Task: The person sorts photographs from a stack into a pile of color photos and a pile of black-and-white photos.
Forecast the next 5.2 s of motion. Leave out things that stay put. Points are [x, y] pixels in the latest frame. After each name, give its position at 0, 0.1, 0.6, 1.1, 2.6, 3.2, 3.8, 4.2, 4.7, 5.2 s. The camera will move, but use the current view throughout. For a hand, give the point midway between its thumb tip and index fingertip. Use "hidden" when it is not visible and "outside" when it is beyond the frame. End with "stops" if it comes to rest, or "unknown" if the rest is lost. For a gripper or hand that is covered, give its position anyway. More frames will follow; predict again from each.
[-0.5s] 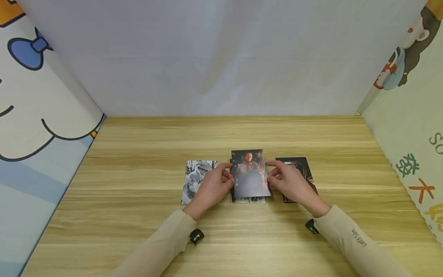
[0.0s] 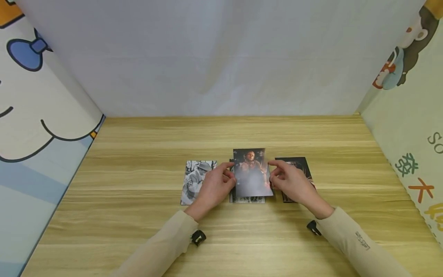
dark color photo of a person in warm light: [252, 172] [253, 172] [261, 171] [269, 171] [287, 173] [291, 173] [295, 173] stops
left hand: [231, 169] [232, 169] [239, 168] [248, 168] [266, 170] [270, 171] [272, 171] stops
right hand: [264, 168] [265, 167] [273, 167] [282, 167] [299, 169] [303, 169] [306, 169] stops

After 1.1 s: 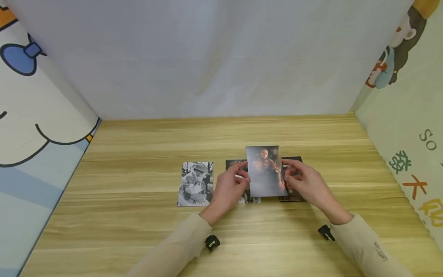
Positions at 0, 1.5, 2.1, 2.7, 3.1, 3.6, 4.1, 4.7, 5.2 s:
dark color photo of a person in warm light: [265, 171] [283, 173] [287, 173] [290, 173] [291, 174] [293, 174] [293, 175] stops
left hand: [244, 168] [261, 170] [266, 171] [268, 171] [269, 172] [270, 172] [269, 173] stops
right hand: [278, 167] [295, 168] [299, 168] [301, 168] [302, 169] [303, 169] [302, 171] stops

